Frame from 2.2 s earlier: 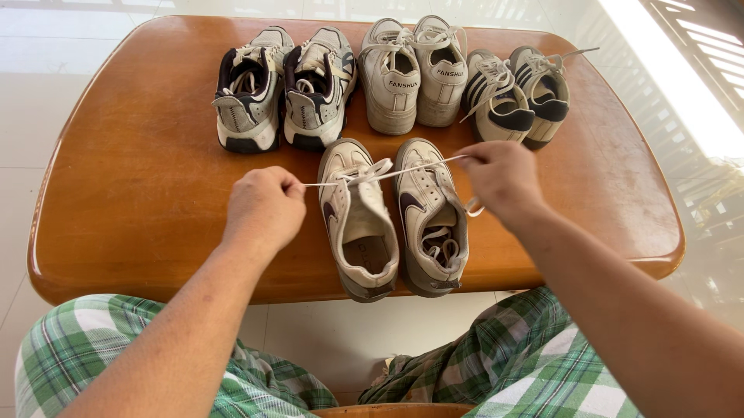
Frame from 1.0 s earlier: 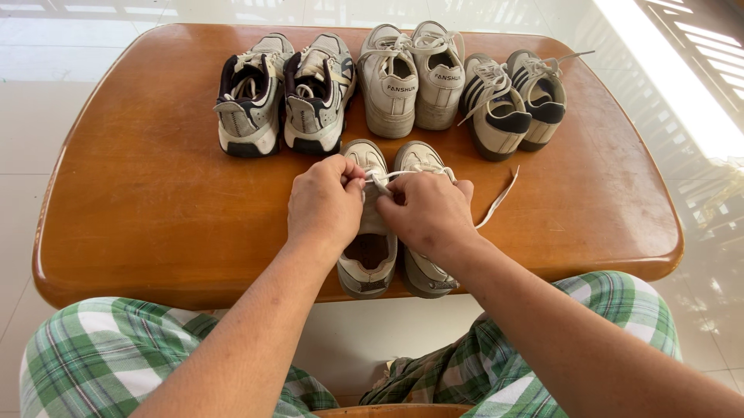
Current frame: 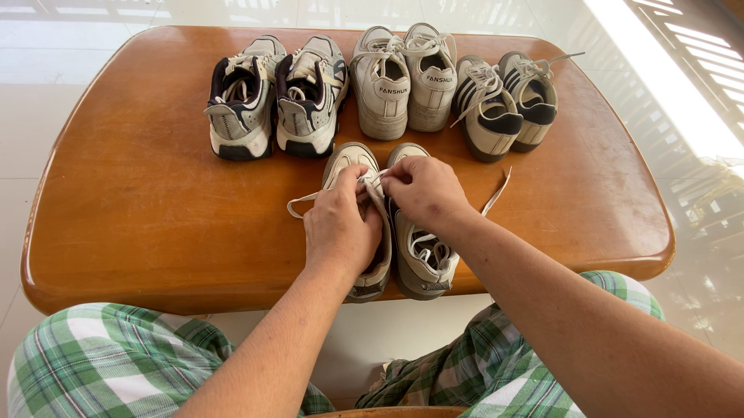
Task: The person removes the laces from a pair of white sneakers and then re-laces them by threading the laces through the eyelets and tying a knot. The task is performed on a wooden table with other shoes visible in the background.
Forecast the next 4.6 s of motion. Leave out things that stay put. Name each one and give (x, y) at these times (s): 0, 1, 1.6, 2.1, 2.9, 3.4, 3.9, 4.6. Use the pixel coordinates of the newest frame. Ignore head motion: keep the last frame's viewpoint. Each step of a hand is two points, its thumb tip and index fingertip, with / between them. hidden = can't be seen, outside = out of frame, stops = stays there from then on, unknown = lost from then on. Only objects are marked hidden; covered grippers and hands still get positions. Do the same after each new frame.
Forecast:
white shoelace: (372, 179) (386, 178) (388, 181) (378, 183) (395, 182) (383, 188) (431, 150) (382, 184)
left hand: (371, 207)/(364, 173) (344, 213)/(335, 173) (337, 220)/(336, 190) (352, 216)/(354, 189) (392, 221)/(402, 227) (381, 222)/(393, 222) (428, 179)/(440, 188) (316, 215)/(327, 217)
right hand: (385, 180)/(389, 180) (424, 178)/(422, 169) (454, 185)/(458, 187) (390, 187)/(405, 190) (454, 145)/(459, 168) (407, 179)/(419, 178) (443, 87)/(432, 89) (469, 131)/(472, 138)

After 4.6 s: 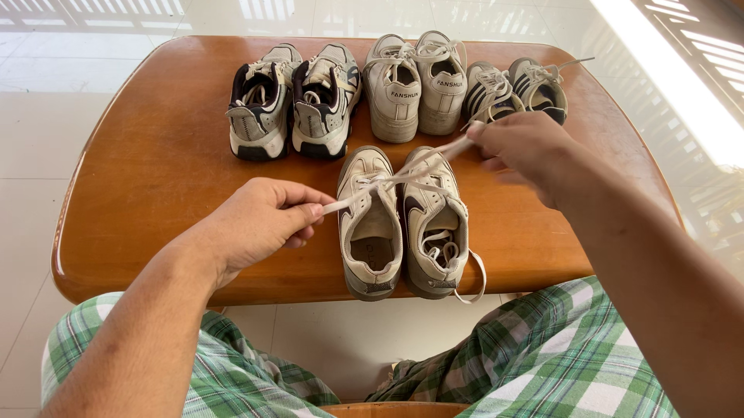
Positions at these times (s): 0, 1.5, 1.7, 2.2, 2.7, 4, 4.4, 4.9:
white shoelace: (389, 181) (362, 182) (360, 182) (366, 181) (301, 191) (361, 181) (363, 186) (394, 187)
left hand: (327, 209)/(337, 212) (350, 192)/(358, 194) (351, 191)/(360, 193) (344, 178)/(348, 183) outside/(20, 203) (342, 189)/(343, 178) (324, 223)/(322, 212) (386, 180)/(383, 153)
right hand: (473, 132)/(477, 139) (369, 191)/(377, 193) (369, 194)/(378, 193) (372, 192)/(387, 154) (372, 192)/(391, 154) (378, 180)/(388, 172) (375, 219)/(394, 201) (401, 195)/(399, 201)

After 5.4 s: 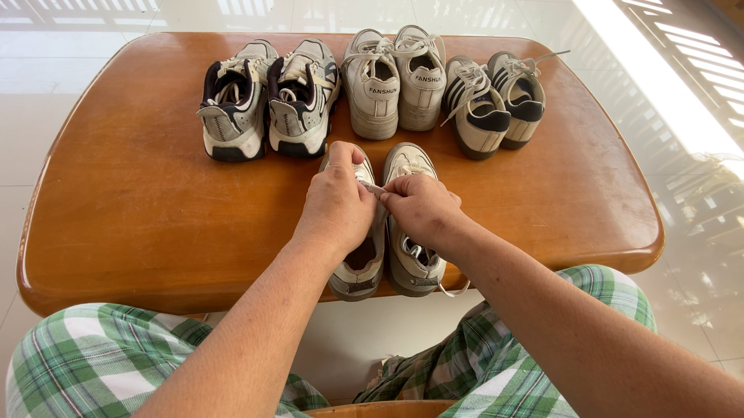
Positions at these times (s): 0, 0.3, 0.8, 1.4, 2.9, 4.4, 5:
white shoelace: (370, 183) (364, 182) (356, 177) (364, 174) (382, 187) (381, 184) (361, 185)
left hand: (361, 186)/(356, 159) (367, 196)/(363, 166) (359, 189)/(345, 155) (360, 177)/(351, 122) (359, 199)/(361, 191) (347, 216)/(316, 180) (349, 212)/(350, 189)
right hand: (384, 196)/(381, 203) (386, 197)/(382, 203) (374, 207)/(376, 200) (367, 203)/(374, 198) (372, 195)/(376, 195) (583, 141)/(568, 140) (383, 196)/(381, 189)

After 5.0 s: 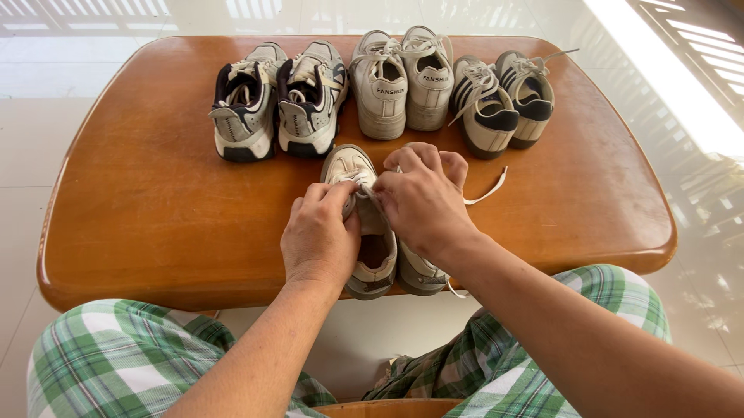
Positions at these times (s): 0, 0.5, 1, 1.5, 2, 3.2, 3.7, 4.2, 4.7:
white shoelace: (365, 186) (376, 191) (417, 180) (369, 191) (369, 183) (353, 180) (324, 191) (328, 195) (357, 186)
left hand: (353, 212)/(354, 189) (364, 212)/(349, 188) (414, 188)/(438, 210) (311, 215)/(315, 219) (364, 199)/(346, 182) (335, 191)/(349, 196) (122, 192)/(142, 180) (202, 186)/(211, 175) (345, 192)/(340, 190)
right hand: (387, 196)/(385, 189) (400, 206)/(400, 206) (420, 108)/(405, 96) (427, 165)/(433, 119) (385, 175)/(386, 171) (360, 196)/(364, 194) (362, 200)/(387, 157) (367, 199)/(370, 191) (366, 214)/(366, 197)

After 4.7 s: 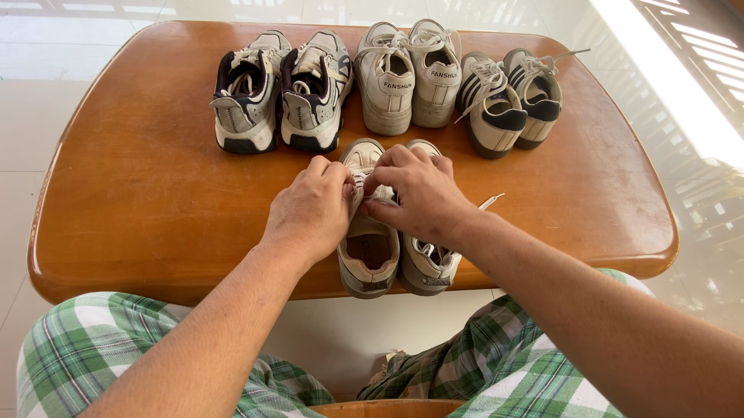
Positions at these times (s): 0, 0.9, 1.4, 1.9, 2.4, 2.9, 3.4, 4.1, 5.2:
white shoelace: (363, 182) (365, 186) (380, 187) (383, 186) (403, 194) (412, 203) (398, 199) (421, 191) (372, 190)
left hand: (350, 188)/(345, 186) (338, 170)/(336, 161) (383, 198)/(377, 201) (388, 210)/(382, 196) (361, 216)/(347, 187) (376, 205)/(376, 198) (371, 207)/(367, 194) (385, 220)/(400, 235) (357, 198)/(360, 200)
right hand: (371, 211)/(372, 193) (385, 209)/(400, 213) (402, 201)/(404, 205) (402, 188)/(403, 200) (708, 138)/(701, 134) (497, 189)/(491, 183) (414, 181)/(418, 202) (480, 111)/(463, 116) (382, 209)/(380, 199)

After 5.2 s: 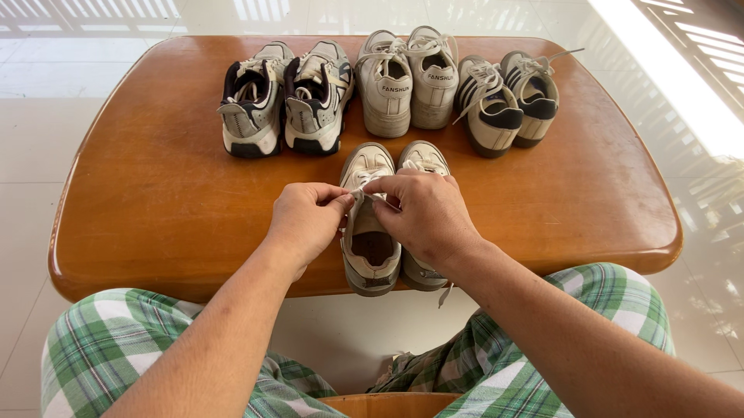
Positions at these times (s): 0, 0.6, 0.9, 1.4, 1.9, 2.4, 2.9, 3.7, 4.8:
white shoelace: (363, 188) (356, 183) (355, 193) (326, 197) (366, 181) (371, 189) (374, 189) (363, 204) (383, 136)
left hand: (350, 197)/(354, 199) (342, 195)/(355, 199) (301, 184)/(313, 186) (97, 220)/(95, 205) (364, 194)/(365, 183) (370, 197)/(371, 191) (365, 188)/(365, 198) (315, 230)/(313, 234) (384, 104)/(388, 123)
right hand: (373, 205)/(371, 197) (359, 200)/(368, 194) (372, 212)/(378, 158) (373, 203)/(385, 189) (373, 190)/(385, 193) (382, 198)/(390, 193) (386, 196)/(393, 202) (387, 190)/(405, 205) (405, 51)/(391, 98)

